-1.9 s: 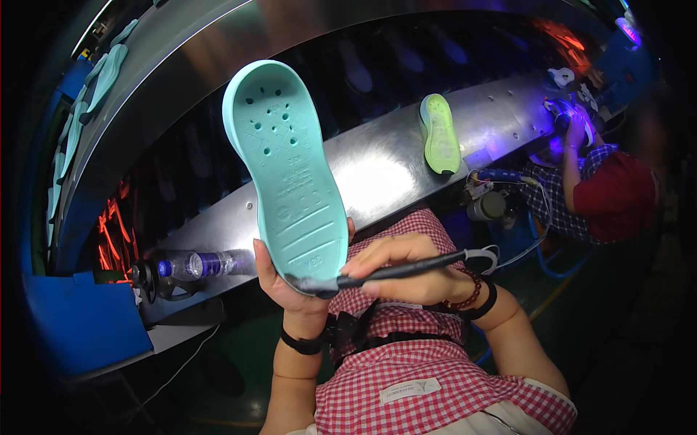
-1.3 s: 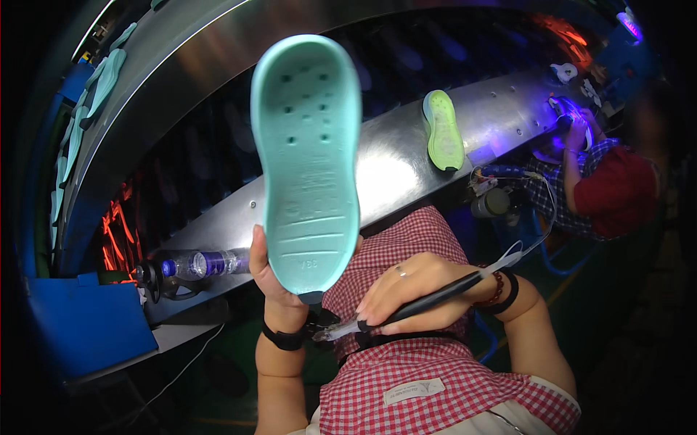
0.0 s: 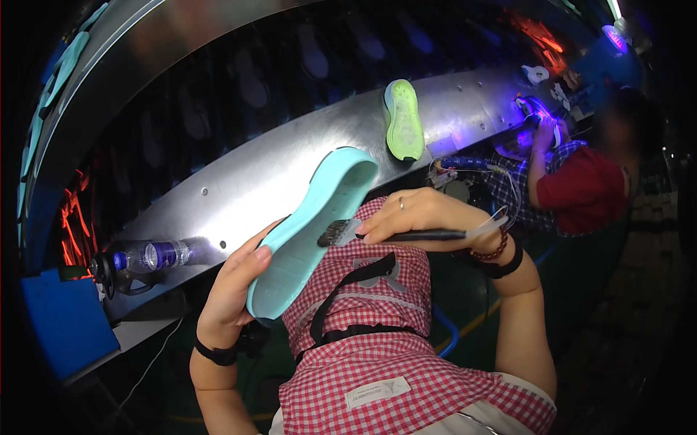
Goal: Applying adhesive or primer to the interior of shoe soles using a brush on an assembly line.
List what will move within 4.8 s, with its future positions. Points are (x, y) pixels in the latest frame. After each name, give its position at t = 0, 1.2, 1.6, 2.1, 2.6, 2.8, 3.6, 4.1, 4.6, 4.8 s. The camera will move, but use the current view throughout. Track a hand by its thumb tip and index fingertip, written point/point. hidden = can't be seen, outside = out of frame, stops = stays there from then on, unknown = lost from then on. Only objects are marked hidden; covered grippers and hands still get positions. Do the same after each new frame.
black-handled glue brush with tube: (392, 234) (394, 187) (392, 178) (398, 183) (416, 170) (408, 174) (339, 163) (354, 252) (340, 193) (342, 254)
turquoise shoe sole: (310, 232) (101, 13) (100, 20) stops
turquoise shoe sole: hidden outside outside outside (181, 74) (280, 213) (310, 212) (275, 204) (297, 214) (287, 207)
right hand: (394, 250)/(373, 243) (402, 188)/(392, 177) (393, 178)/(383, 169) (400, 185)/(392, 175) (414, 178)/(414, 159) (410, 183)/(407, 165) (331, 169)/(324, 158) (348, 258)/(333, 246) (323, 218)/(309, 204) (331, 258)/(317, 241)

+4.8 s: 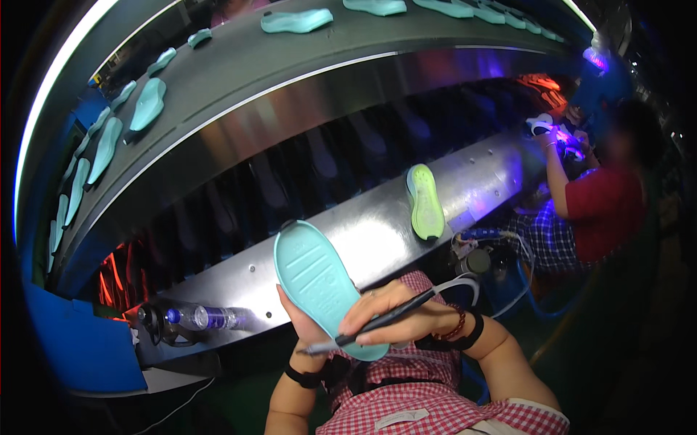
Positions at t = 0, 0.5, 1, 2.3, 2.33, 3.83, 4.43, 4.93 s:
black-handled glue brush with tube: (370, 325) (369, 298) (387, 302) (385, 326) (386, 334) (398, 294) (361, 296) (342, 300)
turquoise shoe sole: (326, 290) (327, 287) (319, 286) (276, 284) (277, 286) (323, 273) (308, 292) (304, 301)
left hand: (277, 284)/(322, 262) (272, 288)/(310, 263) (269, 286)/(308, 261) (225, 299)/(271, 255) (224, 300)/(271, 256) (288, 259)/(326, 245) (296, 281)/(331, 261) (285, 286)/(322, 258)
right hand: (362, 329)/(350, 316) (358, 312)/(348, 300) (369, 311)/(358, 299) (378, 338)/(369, 327) (379, 348)/(368, 339) (387, 312)/(382, 302) (347, 314)/(341, 306) (328, 312)/(324, 305)

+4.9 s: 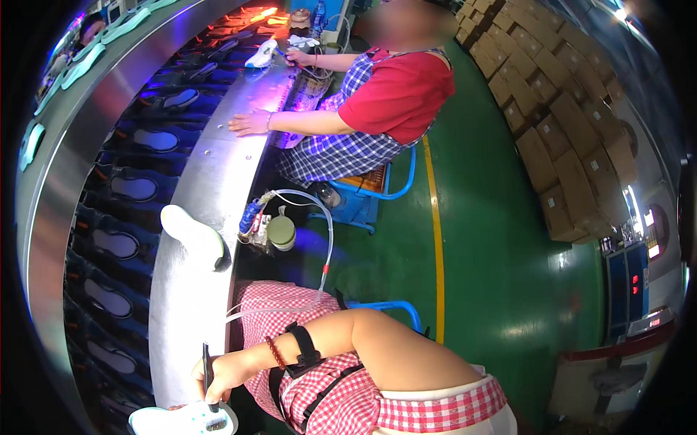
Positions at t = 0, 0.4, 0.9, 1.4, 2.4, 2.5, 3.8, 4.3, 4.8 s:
black-handled glue brush with tube: (209, 384) (207, 379) (199, 377) (199, 383) (234, 401) (244, 397) (205, 376) (255, 414) (211, 405)
turquoise shoe sole: (182, 421) (159, 422) (137, 386) (137, 390) (192, 372) (201, 373) (200, 408) (186, 418) (181, 426)
left hand: (171, 418)/(161, 376) outside/(151, 400) (172, 432)/(153, 400) (173, 432)/(159, 404) (185, 411)/(193, 384) (191, 410)/(203, 386) (169, 424)/(168, 382) outside/(159, 400) outside/(146, 406)
right hand: (211, 403)/(206, 400) (208, 393)/(201, 392) (195, 389)/(188, 386) (197, 390)/(190, 388) (241, 406)/(232, 410) (255, 405)/(246, 410) (212, 390)/(199, 385) (252, 417)/(240, 420) (227, 422)/(208, 423)

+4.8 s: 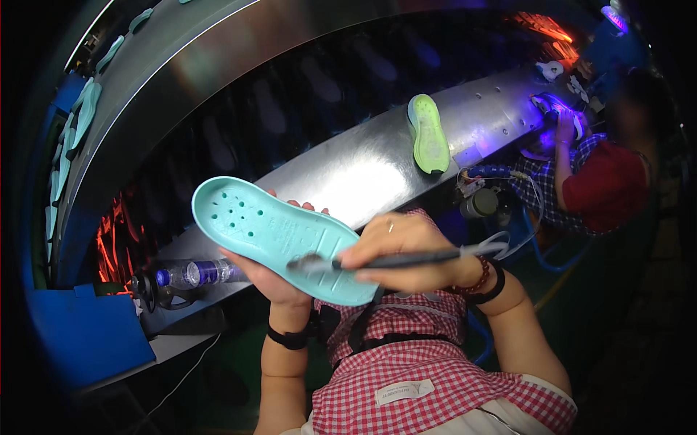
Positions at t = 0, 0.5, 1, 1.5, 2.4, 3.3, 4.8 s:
black-handled glue brush with tube: (376, 261) (394, 280) (376, 284) (374, 286) (413, 291) (413, 260) (407, 224)
turquoise shoe sole: (283, 241) (246, 241) (268, 197) (253, 190) (358, 240) (332, 236) (97, 75)
left hand: (218, 248)/(270, 193) (183, 273)/(226, 194) (238, 251)/(270, 200) (224, 251)/(256, 198) (304, 245)/(336, 232) (292, 257)/(316, 233) (71, 132)/(92, 91)
right hand: (363, 286)/(350, 271) (384, 292)/(371, 281) (370, 291)/(358, 276) (364, 298)/(348, 282) (404, 302)/(384, 303) (416, 275)/(392, 264) (420, 225)/(404, 218)

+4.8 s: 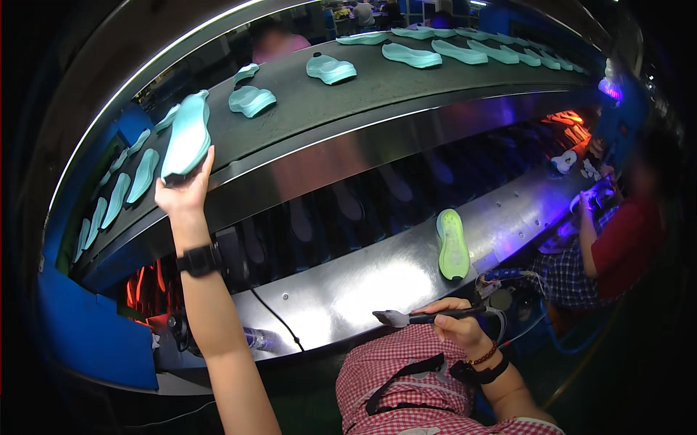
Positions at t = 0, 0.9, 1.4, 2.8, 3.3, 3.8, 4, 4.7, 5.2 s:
black-handled glue brush with tube: (427, 318) (439, 297) (441, 272) (387, 313) (399, 324) (402, 342) (397, 324) (420, 338) (433, 329)
turquoise shoe sole: (252, 100) (249, 101) (255, 166) (364, 324) (330, 313) (308, 306) (312, 296) (391, 321) (368, 316)
left hand: (159, 175)/(182, 150) (252, 129)/(242, 111) (231, 205)/(234, 192) (317, 310)/(353, 294) (282, 313)/(320, 284) (257, 311)/(298, 274) (270, 312)/(308, 277) (351, 322)/(378, 316) (316, 321)/(348, 316)
right hand: (437, 319)/(425, 313) (436, 305)/(431, 293) (440, 273)/(436, 264) (377, 324)/(370, 314) (388, 338)/(379, 325) (395, 349)/(384, 339) (396, 331)/(386, 321) (419, 354)/(404, 348) (429, 340)/(417, 333)

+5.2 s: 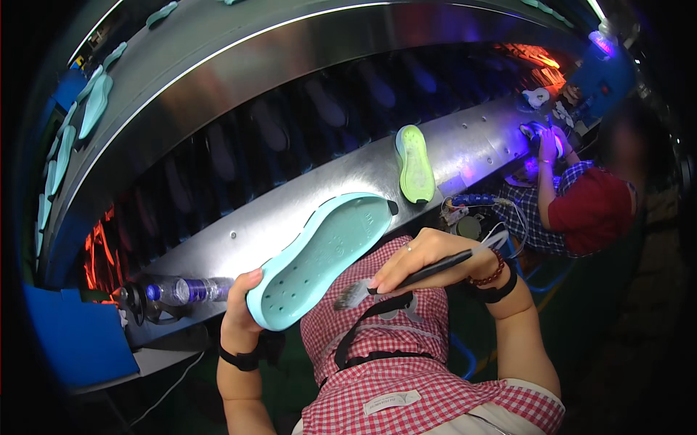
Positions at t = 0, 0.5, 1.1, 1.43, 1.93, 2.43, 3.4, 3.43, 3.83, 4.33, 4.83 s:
black-handled glue brush with tube: (403, 278) (383, 258) (369, 265) (361, 262) (363, 264) (362, 262) (373, 252) (372, 251) (355, 261) (358, 277) (388, 259)
turquoise shoe sole: (320, 259) (306, 254) (309, 259) (308, 262) (319, 267) (320, 264) (314, 250) (312, 250) (299, 247) (287, 244) (267, 241)
left hand: (258, 276)/(296, 261) (238, 283)/(279, 262) (255, 244)/(315, 226) (256, 245)/(315, 227) (264, 249)/(320, 229) (266, 248)/(315, 227) (253, 237)/(314, 209) (250, 235)/(315, 207) (241, 242)/(292, 209) (230, 246)/(286, 201) (201, 255)/(255, 199)
right hand: (399, 291)/(383, 284) (384, 276)/(369, 263) (364, 280)/(351, 263) (356, 275)/(345, 258) (359, 275)/(350, 260) (358, 271)/(349, 257) (368, 267)/(356, 252) (369, 264)/(356, 249) (343, 272)/(335, 256) (344, 290)/(335, 276) (380, 276)/(372, 259)

